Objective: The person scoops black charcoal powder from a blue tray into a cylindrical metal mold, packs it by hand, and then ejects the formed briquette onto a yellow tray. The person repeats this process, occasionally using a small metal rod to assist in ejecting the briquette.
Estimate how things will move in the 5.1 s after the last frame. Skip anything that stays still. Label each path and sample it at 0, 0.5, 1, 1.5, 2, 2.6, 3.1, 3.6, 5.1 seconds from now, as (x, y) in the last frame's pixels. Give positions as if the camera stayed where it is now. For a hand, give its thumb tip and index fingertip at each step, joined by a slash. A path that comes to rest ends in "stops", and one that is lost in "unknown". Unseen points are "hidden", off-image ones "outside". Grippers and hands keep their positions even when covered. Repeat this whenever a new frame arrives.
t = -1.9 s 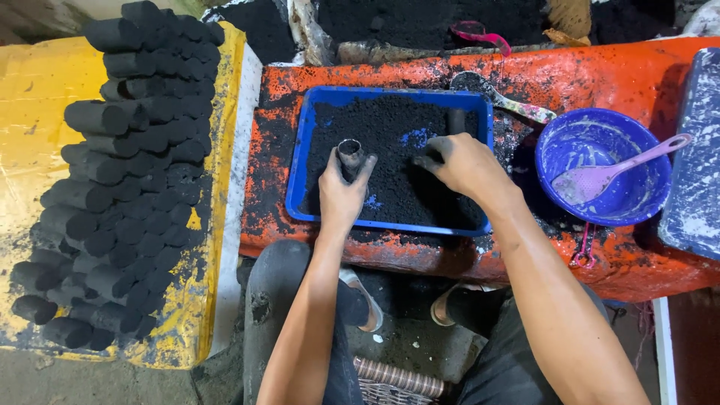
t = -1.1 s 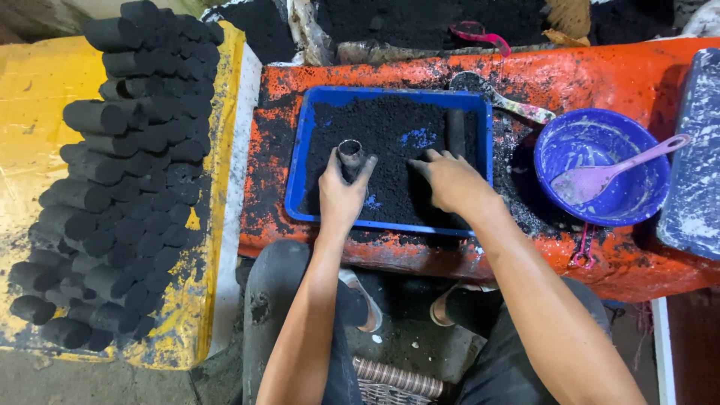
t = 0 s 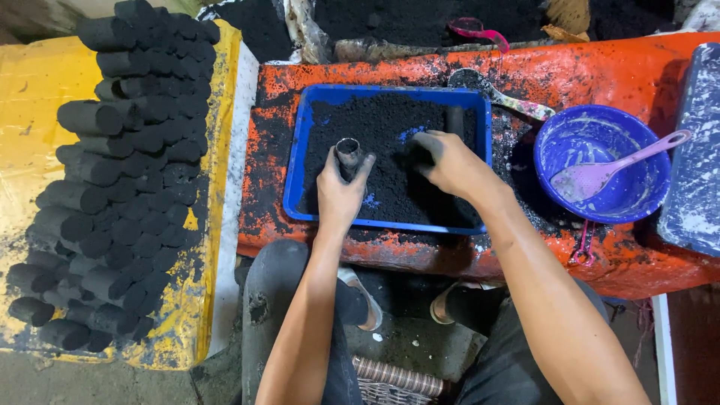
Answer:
cylindrical metal mold: (349, 155) (349, 156) (348, 156) (349, 157) (348, 157) (349, 157) (356, 164) (379, 163) (390, 164)
left hand: (374, 154)/(356, 153) (374, 156)/(356, 154) (373, 157)/(357, 154) (372, 156)/(356, 155) (373, 157)/(356, 156) (373, 155)/(355, 155) (378, 169)/(359, 158) (403, 170)/(390, 155) (403, 178)/(393, 151)
right hand: (412, 161)/(410, 153) (402, 213)/(388, 163) (415, 168)/(408, 152) (408, 166)/(407, 157) (436, 181)/(417, 160) (394, 217)/(393, 161) (394, 160)/(396, 155) (429, 107)/(422, 124) (407, 103)/(384, 122)

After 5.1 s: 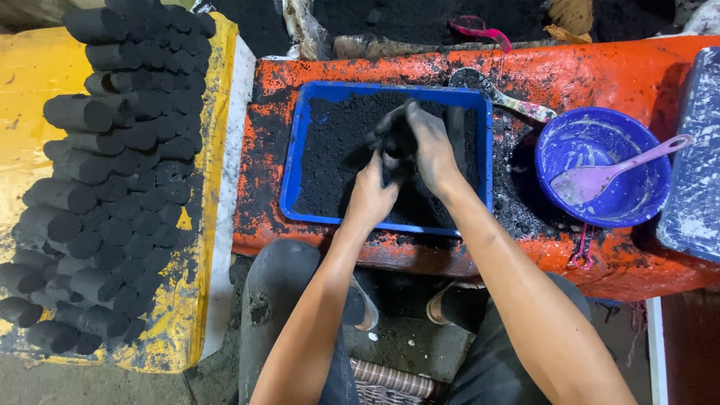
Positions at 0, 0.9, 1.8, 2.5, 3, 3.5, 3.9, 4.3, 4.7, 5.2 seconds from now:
cylindrical metal mold: (390, 164) (379, 163) (392, 163) (392, 159) (367, 159) (377, 161) (382, 161) (377, 163) (360, 158) (371, 160)
left hand: (404, 179)/(394, 151) (395, 182)/(383, 165) (404, 180)/(386, 151) (400, 179)/(381, 151) (387, 171)/(360, 150) (393, 174)/(370, 149) (394, 174)/(375, 149) (387, 177)/(368, 148) (381, 169)/(361, 154) (387, 175)/(364, 152)
right hand: (409, 102)/(385, 122) (416, 213)/(404, 187) (426, 97)/(412, 107) (394, 94)/(384, 96) (402, 220)/(388, 180) (425, 154)/(431, 148) (426, 91)/(409, 118) (384, 115)/(366, 116) (382, 192)/(379, 162) (407, 183)/(410, 178)

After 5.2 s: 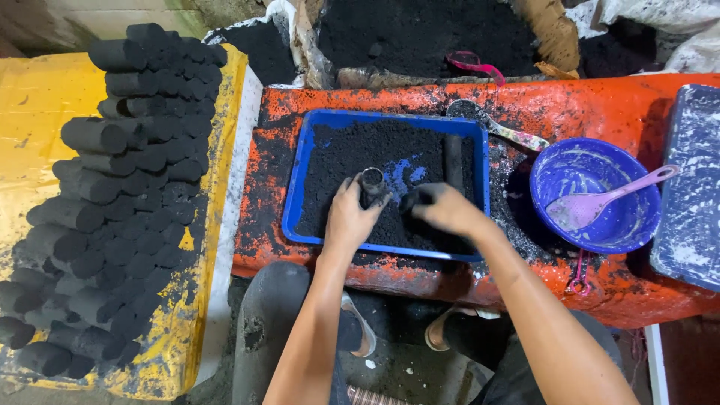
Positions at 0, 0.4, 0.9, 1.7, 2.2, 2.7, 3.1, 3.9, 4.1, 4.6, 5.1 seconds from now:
cylindrical metal mold: (372, 185) (380, 188) (373, 189) (373, 193) (370, 190) (375, 192) (377, 201) (379, 190) (375, 190) (381, 189) (375, 199)
dark plunger rod: (453, 164) (453, 164) (453, 164) (453, 164) (453, 164) (453, 164) (453, 164) (453, 164) (460, 168) (437, 187) (376, 187)
left hand: (388, 199)/(366, 177) (389, 204)/(372, 177) (384, 203)/(368, 176) (379, 210)/(369, 179) (375, 205)/(367, 178) (381, 207)/(374, 181) (386, 212)/(374, 183) (389, 209)/(378, 181) (388, 211)/(378, 184) (389, 211)/(375, 188) (377, 219)/(363, 191)
right hand: (407, 207)/(410, 202) (408, 125)/(393, 138) (378, 190)/(370, 175) (394, 200)/(391, 193) (402, 175)/(385, 167) (395, 210)/(387, 196) (387, 205)/(377, 184) (392, 178)/(390, 149) (456, 199)/(457, 165) (467, 198)/(465, 190) (405, 182)/(411, 164)

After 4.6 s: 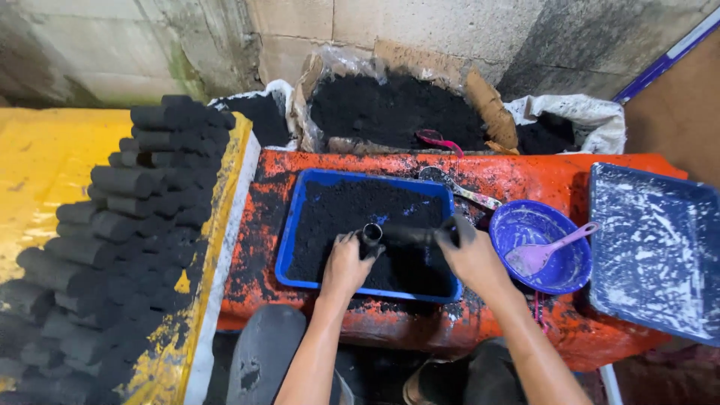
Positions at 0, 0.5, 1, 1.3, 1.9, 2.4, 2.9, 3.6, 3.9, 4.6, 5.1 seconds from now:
cylindrical metal mold: (370, 240) (364, 248) (361, 253) (364, 249) (367, 247) (355, 248) (362, 247) (365, 250) (383, 267) (366, 256) (372, 256)
dark plunger rod: (419, 236) (375, 231) (374, 232) (380, 228) (371, 232) (359, 234) (367, 231) (363, 239) (423, 275) (390, 304) (391, 299)
left hand: (377, 258)/(364, 238) (365, 266)/(354, 241) (368, 265)/(358, 242) (368, 264)/(360, 241) (366, 264)/(361, 241) (357, 261)/(353, 242) (364, 256)/(361, 245) (372, 263)/(364, 238) (368, 263)/(365, 241) (376, 230)/(376, 242) (385, 239)/(381, 245)
right hand: (442, 245)/(440, 239) (395, 229)/(400, 216) (392, 206)/(386, 210) (391, 226)/(394, 223) (382, 236)/(387, 222) (368, 227)/(370, 223) (365, 226)/(378, 210) (359, 226)/(377, 218) (419, 279)/(455, 292) (384, 326)/(397, 311) (379, 309)/(402, 297)

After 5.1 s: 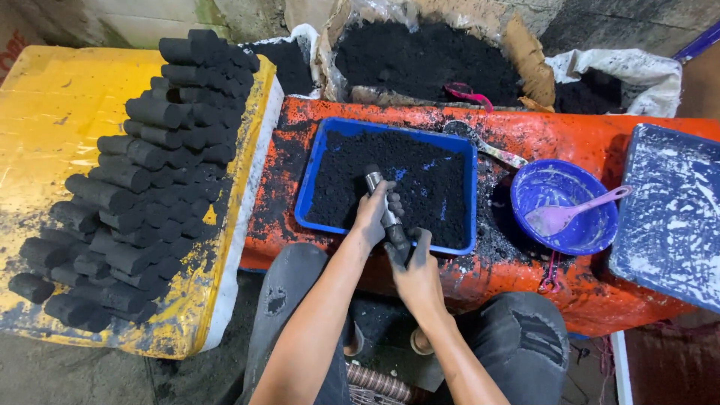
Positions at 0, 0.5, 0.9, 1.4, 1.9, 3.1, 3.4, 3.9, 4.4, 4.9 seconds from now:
cylindrical metal mold: (382, 200) (381, 200) (384, 202) (389, 208) (380, 217) stops
black cylindrical charcoal briquette: (371, 170) (368, 165) (368, 164) (374, 169) (359, 180) (361, 185) stops
left hand: (396, 183)/(392, 189) (395, 183)/(393, 190) (400, 184)/(398, 193) (363, 166)/(394, 178) (342, 155)/(360, 161) (350, 155)/(361, 169) stops
right hand: (386, 246)/(409, 237) (382, 234)/(405, 228) (387, 231)/(407, 225) (389, 230)/(396, 231) (385, 241)/(392, 242) (384, 248)/(394, 250) stops

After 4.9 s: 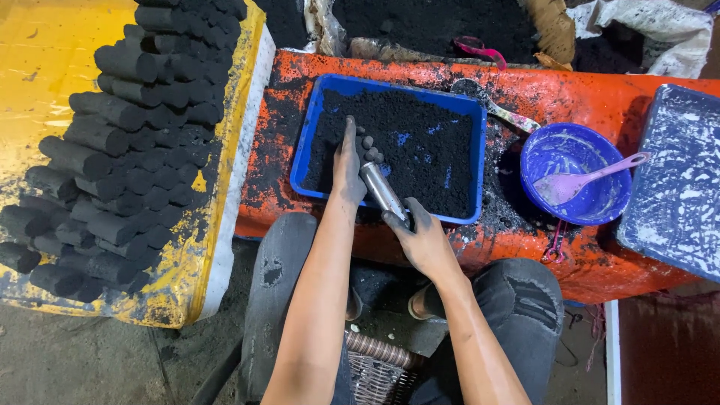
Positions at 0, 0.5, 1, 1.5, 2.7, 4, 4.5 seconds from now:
cylindrical metal mold: (381, 190) (381, 190) (382, 190) (385, 189) (427, 148) stops
black cylindrical charcoal briquette: (361, 151) (361, 151) (358, 149) (360, 149) (417, 176) stops
left hand: (349, 119)/(361, 132) (349, 119)/(361, 131) (342, 118)/(356, 132) (350, 120)/(361, 133) (417, 147)/(423, 160) stops
right hand: (386, 220)/(395, 216) (387, 221)/(398, 215) (386, 220)/(397, 216) (389, 219)/(399, 216) (414, 184)/(427, 164) (413, 190)/(422, 160) (414, 184)/(425, 160)

